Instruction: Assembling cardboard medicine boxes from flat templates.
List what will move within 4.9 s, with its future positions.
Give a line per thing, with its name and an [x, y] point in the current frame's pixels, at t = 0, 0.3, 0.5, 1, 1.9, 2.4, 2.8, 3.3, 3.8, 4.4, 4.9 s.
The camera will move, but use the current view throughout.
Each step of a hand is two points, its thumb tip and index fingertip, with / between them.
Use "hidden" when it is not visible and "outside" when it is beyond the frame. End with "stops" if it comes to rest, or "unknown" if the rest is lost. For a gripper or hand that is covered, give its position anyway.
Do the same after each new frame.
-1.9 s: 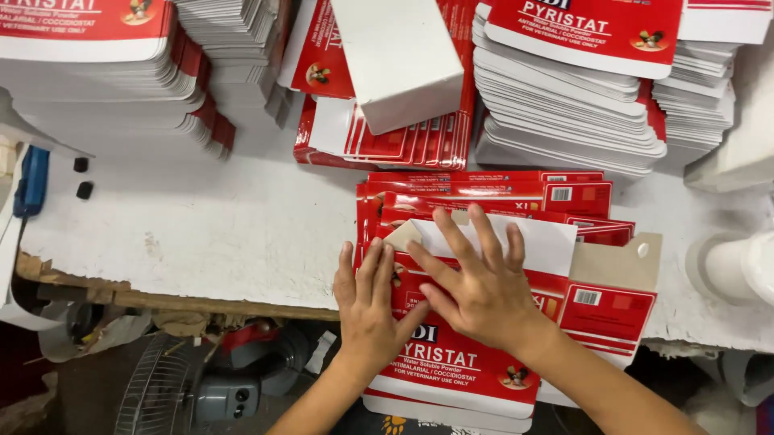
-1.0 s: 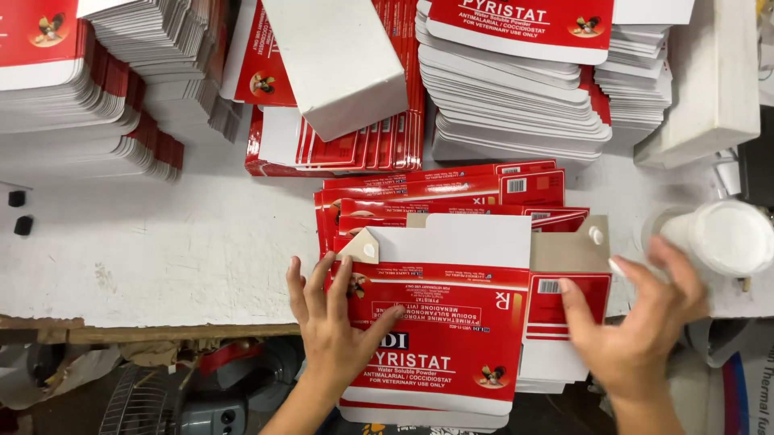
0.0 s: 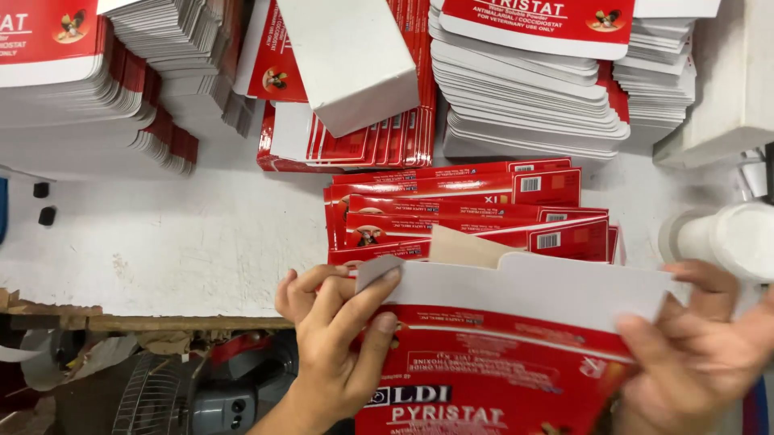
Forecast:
red Pyristat carton: [496, 356] [515, 351] [489, 351] [493, 358] [450, 351] [447, 329] [451, 332] [464, 357] [466, 353] [461, 340] [467, 342]
red Pyristat carton: [538, 19] [538, 19] [538, 19] [538, 19] [538, 19] [538, 19] [538, 19] [538, 19] [538, 19] [538, 19] outside
left hand: [390, 313]/[393, 277] [424, 299]/[434, 259] [407, 294]/[419, 271] [373, 311]/[378, 279] [354, 280]/[350, 289] [421, 302]/[363, 235] [408, 300]/[364, 232] [422, 339]/[361, 262] [392, 300]/[319, 235] [469, 311]/[477, 272] [465, 310]/[473, 276]
right hand: [638, 319]/[758, 259] [641, 292]/[741, 222] [594, 308]/[664, 252] [631, 315]/outside [545, 263]/[570, 213] [490, 297]/[511, 278] [501, 345]/[492, 308] [667, 326]/[689, 260] [617, 269]/[693, 238] [588, 256]/[683, 215] [588, 45]/outside

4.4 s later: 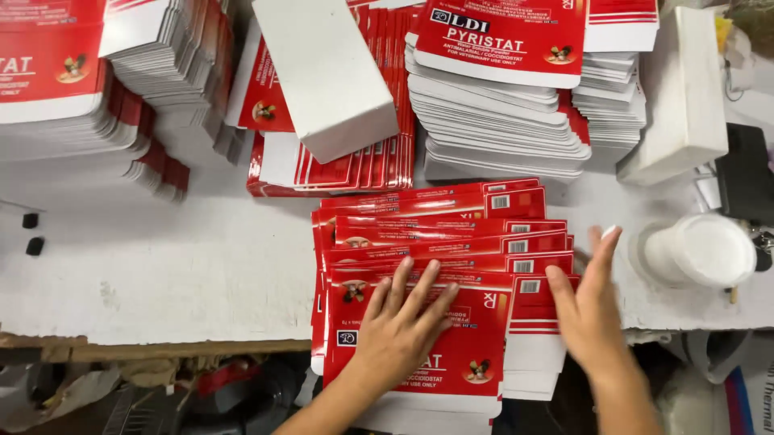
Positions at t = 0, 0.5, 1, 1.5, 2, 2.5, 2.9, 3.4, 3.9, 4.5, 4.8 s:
red Pyristat carton: [441, 344] [446, 345] [370, 373] [434, 385] [434, 385] [434, 385] [434, 385] [446, 370] hidden hidden hidden
red Pyristat carton: [514, 34] [514, 17] [503, 296] [556, 276] [536, 271] [496, 324] [507, 318] [459, 308] [426, 301] [427, 330] [426, 349]
left hand: [452, 321]/[456, 283] [447, 319]/[451, 286] [361, 299]/[394, 292] [410, 285]/[395, 239] [398, 309]/[399, 250] [389, 291]/[396, 283] [394, 294]/[403, 289] [443, 366]/[451, 335] outside/[429, 415] [311, 339]/[341, 279] [317, 337]/[348, 262]
right hand: [557, 265]/[635, 223] [541, 80]/[535, 32] [644, 325]/[680, 265] [556, 305]/[574, 231] [694, 304]/outside [672, 317]/[712, 260] [667, 268]/[718, 161] unknown

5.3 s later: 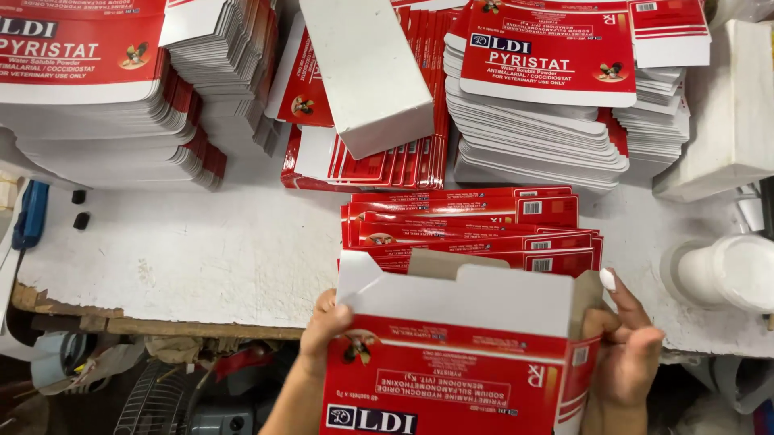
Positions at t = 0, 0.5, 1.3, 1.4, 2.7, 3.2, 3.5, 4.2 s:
red Pyristat carton: [460, 356] [460, 338] [462, 331] [457, 329] [464, 329] [462, 326] [460, 332] [486, 355]
left hand: [351, 321]/[365, 325] [409, 329]/[368, 266] [407, 317]/[362, 265] [408, 318]/[361, 270] [411, 315]/[362, 268] [411, 317]/[364, 273] [410, 315]/[363, 289] [395, 324]/[400, 311]
right hand: [659, 334]/[611, 284] [580, 326]/[683, 291] [579, 316]/[623, 279] [574, 312]/[618, 274] [612, 322]/[617, 275] [613, 316]/[626, 278] [525, 294]/[565, 264] [607, 328]/[645, 288]

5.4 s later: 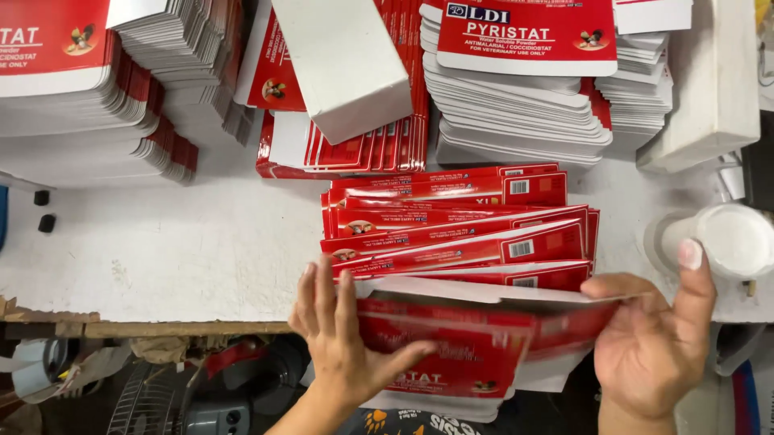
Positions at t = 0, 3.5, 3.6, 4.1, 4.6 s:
left hand: [427, 343]/[343, 273] [470, 300]/[456, 250] [471, 301]/[457, 250] [473, 308]/[458, 256] [474, 313]/[459, 260]
right hand: [649, 300]/[682, 255] outside outside outside outside/[745, 369]

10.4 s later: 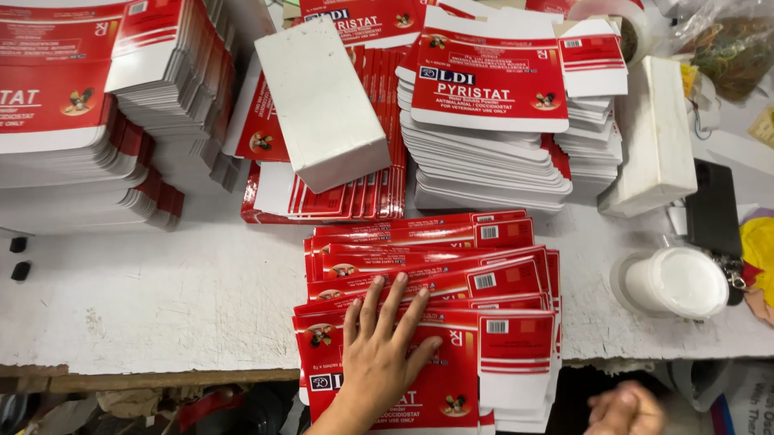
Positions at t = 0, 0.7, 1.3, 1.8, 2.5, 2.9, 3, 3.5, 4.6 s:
red Pyristat carton: [429, 369] [413, 380] [454, 428] hidden hidden hidden hidden hidden hidden
bunch of folded red cartons: [429, 275] [427, 306] [436, 342] [439, 369] [389, 320] [408, 365] [423, 386] [428, 402] [385, 320]
left hand: [440, 342]/[423, 292] [483, 303]/[437, 226] outside/[483, 327] outside/[478, 360] [351, 330]/[347, 273] [388, 392]/[419, 310] [389, 409]/[430, 313] [400, 432]/[428, 345] [369, 338]/[381, 248]
right hand: [628, 390]/[636, 394] [518, 344]/[581, 298] [612, 398]/[602, 308] [675, 368]/[598, 279] [525, 322]/[551, 274] [555, 312]/[555, 267] [571, 308]/[558, 266] [518, 301]/[544, 250] [510, 332]/[552, 271]

